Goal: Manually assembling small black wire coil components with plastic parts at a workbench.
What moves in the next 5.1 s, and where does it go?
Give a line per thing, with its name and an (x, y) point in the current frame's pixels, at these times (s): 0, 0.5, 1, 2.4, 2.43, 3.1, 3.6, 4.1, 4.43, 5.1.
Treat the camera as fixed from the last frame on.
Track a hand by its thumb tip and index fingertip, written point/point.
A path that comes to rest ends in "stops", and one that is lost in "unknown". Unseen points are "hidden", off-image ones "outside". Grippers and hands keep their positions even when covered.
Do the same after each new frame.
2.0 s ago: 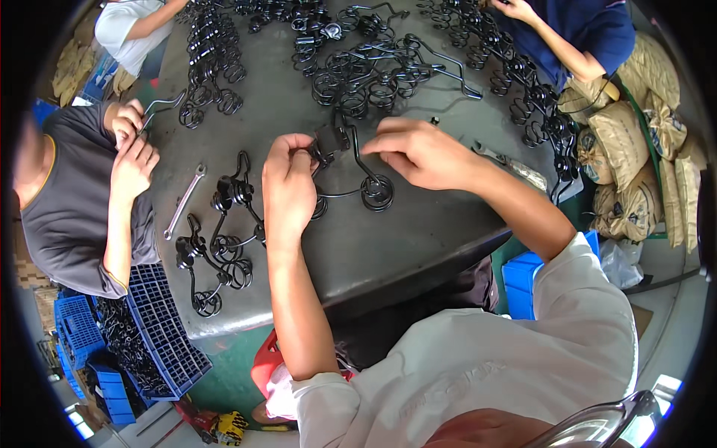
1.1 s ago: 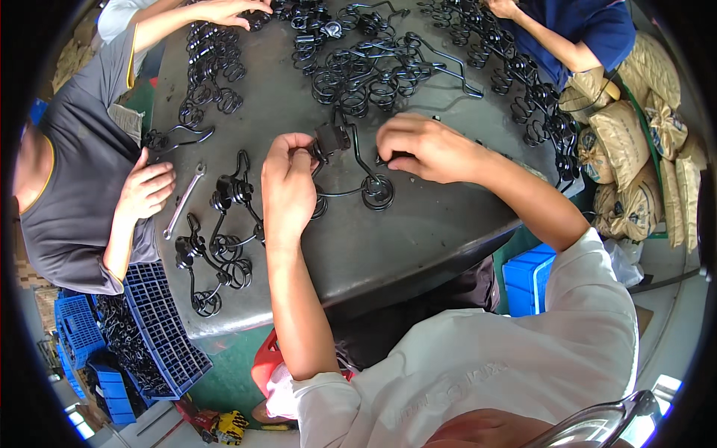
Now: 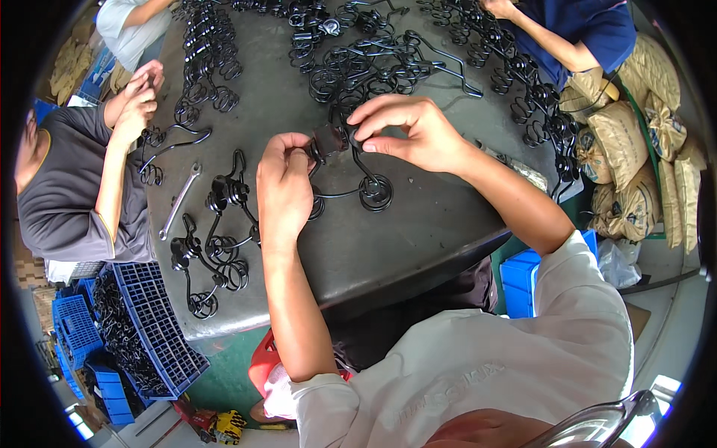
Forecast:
left hand: (296, 151)/(306, 144) (297, 149)/(305, 144) (299, 149)/(305, 143) (299, 149)/(307, 147) (300, 150)/(307, 147) (334, 152)/(311, 144) (334, 150)/(312, 146) (327, 144)/(315, 138) (333, 151)/(314, 134) (300, 160)/(301, 141)
right hand: (368, 148)/(356, 132) (366, 150)/(361, 135) (367, 152)/(362, 137) (361, 162)/(350, 136) stops

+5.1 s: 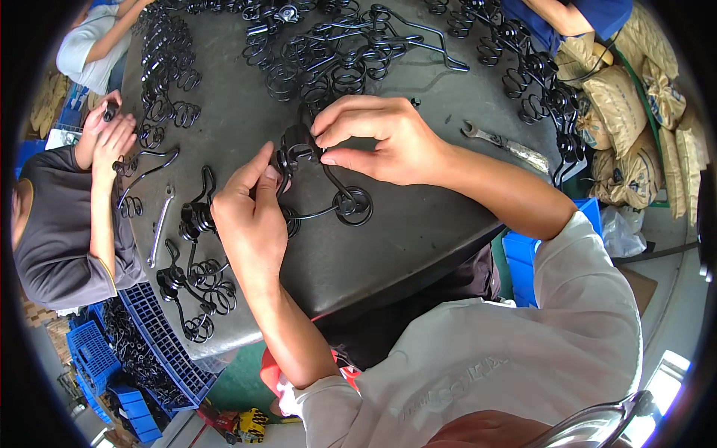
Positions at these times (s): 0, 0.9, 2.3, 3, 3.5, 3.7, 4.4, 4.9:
small black clamp plate: (316, 146) (322, 147) (322, 166) (322, 160) (325, 161) (326, 159) (326, 153) (405, 122)
left hand: (268, 169)/(267, 148) (268, 169)/(267, 159) (272, 193)/(274, 184) (282, 170)/(292, 166) (284, 165)/(303, 159) (287, 165)/(302, 159) (261, 138)/(315, 158) (246, 139)/(312, 153)
right hand: (332, 160)/(328, 144) (334, 155)/(330, 141) (334, 169)/(330, 152) (338, 163)/(335, 149) (343, 165)/(331, 139) (339, 164)/(328, 134) (342, 160)/(323, 133) (323, 169)/(304, 135)

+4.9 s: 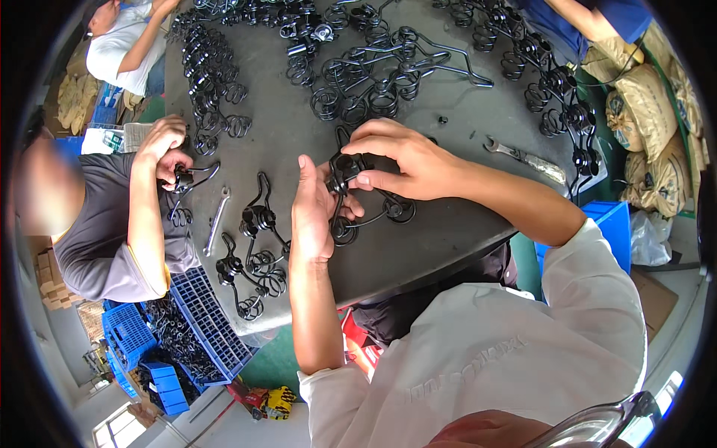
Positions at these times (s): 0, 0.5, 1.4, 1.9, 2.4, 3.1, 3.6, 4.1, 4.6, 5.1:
small black clamp plate: (432, 141) (432, 141) (432, 141) (432, 141) (432, 141) (432, 141) (432, 141) (420, 136) (389, 164) (373, 177)
small black nut: (443, 120) (443, 120) (443, 120) hidden hidden (458, 79) (444, 121) stops
left hand: (298, 156)/(354, 165) (315, 168)/(355, 166) (336, 165)/(357, 167) (342, 166)/(356, 166) (334, 168)/(346, 167) (325, 174)/(338, 166) (332, 172)/(344, 167) (334, 172)/(344, 167) (333, 170)/(343, 166) (326, 173)/(339, 168)
right hand: (363, 181)/(347, 152) (371, 183)/(347, 161) (362, 187)/(353, 173) (391, 138)/(383, 126) (442, 151)/(421, 135) (460, 94)/(454, 80) (445, 142)/(431, 118) (422, 150)/(416, 133) (391, 180)/(376, 156) (377, 189)/(370, 175)

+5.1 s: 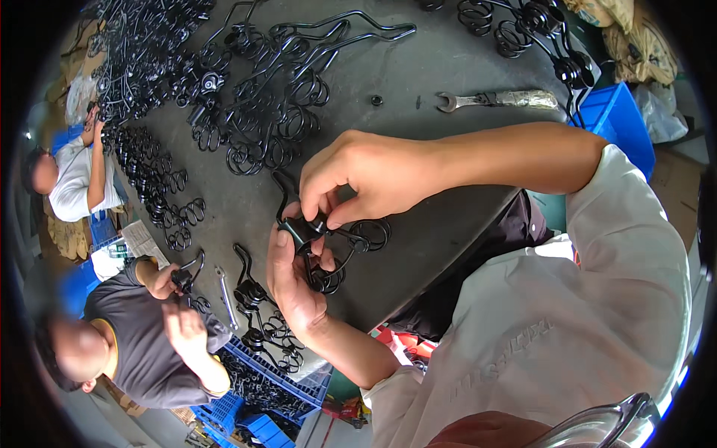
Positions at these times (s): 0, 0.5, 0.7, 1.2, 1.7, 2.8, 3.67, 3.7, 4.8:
small black clamp plate: (317, 224) (321, 217) (317, 220) (318, 220) (316, 225) (314, 223) (315, 217) (315, 216) (305, 207)
small black nut: (376, 101) (376, 101) (367, 119) (343, 169) (321, 220) (315, 219) (317, 215) (318, 214) (309, 204)
left hand: (279, 232)/(296, 209) (272, 232)/(294, 213) (275, 235)/(290, 209) (276, 235)/(291, 207) (279, 231)/(294, 208) (277, 232)/(292, 207) (271, 223)/(297, 208) (271, 223)/(298, 208) (310, 218)/(275, 190)
right hand: (336, 223)/(319, 215) (329, 204)/(309, 206) (339, 145)/(328, 138) (374, 112)/(358, 107) (335, 219)/(321, 214) (324, 214)/(337, 198) (328, 240)/(315, 197) (327, 240)/(315, 196) (344, 243)/(359, 219)

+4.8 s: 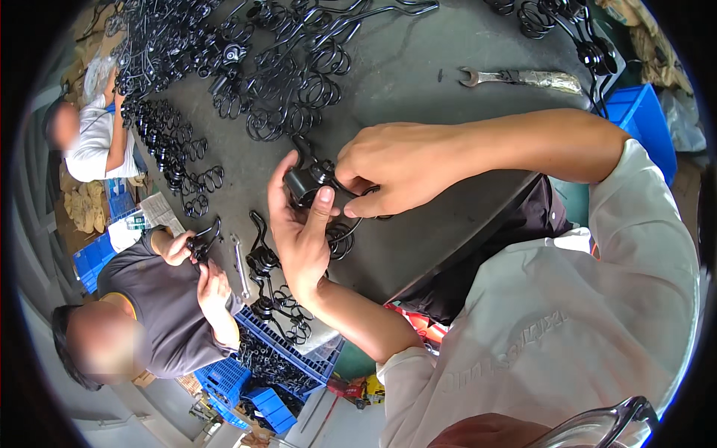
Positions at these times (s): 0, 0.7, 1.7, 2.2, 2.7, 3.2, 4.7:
black wire spring frame with clamp: (330, 198) (332, 196) (339, 191) stops
small black clamp plate: (323, 174) (320, 169) (328, 164) stops
small black nut: (327, 171) (325, 165) (332, 159) stops
left hand: (327, 186)/(293, 157) (324, 183)/(289, 151) (303, 203)/(331, 190) (296, 199)/(337, 196) (300, 200)/(338, 191) (301, 196)/(336, 190) (291, 183)/(335, 173)
right hand: (359, 212)/(376, 190) (336, 164)/(335, 153) (336, 158)/(344, 147) (332, 157)/(343, 147) (331, 155)/(344, 145) (329, 149)/(350, 145) (330, 152)/(357, 143)

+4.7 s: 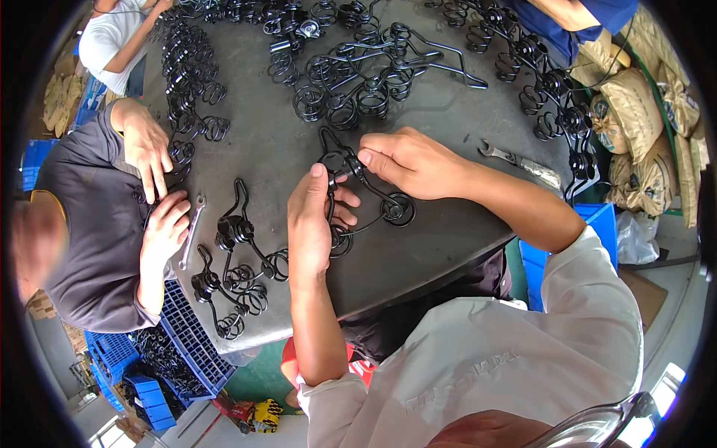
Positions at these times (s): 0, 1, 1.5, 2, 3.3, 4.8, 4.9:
left hand: (310, 165)/(344, 178) (315, 157)/(339, 161) (314, 157)/(338, 160) (286, 165)/(323, 169) (288, 161)/(339, 167) (316, 157)/(333, 163) (315, 158)/(332, 164)
right hand: (361, 155)/(381, 160) (362, 156)/(375, 160) (361, 157)/(377, 165) (361, 154)/(369, 154) (342, 165)/(331, 147) (353, 148)/(365, 155) (350, 147)/(366, 159)

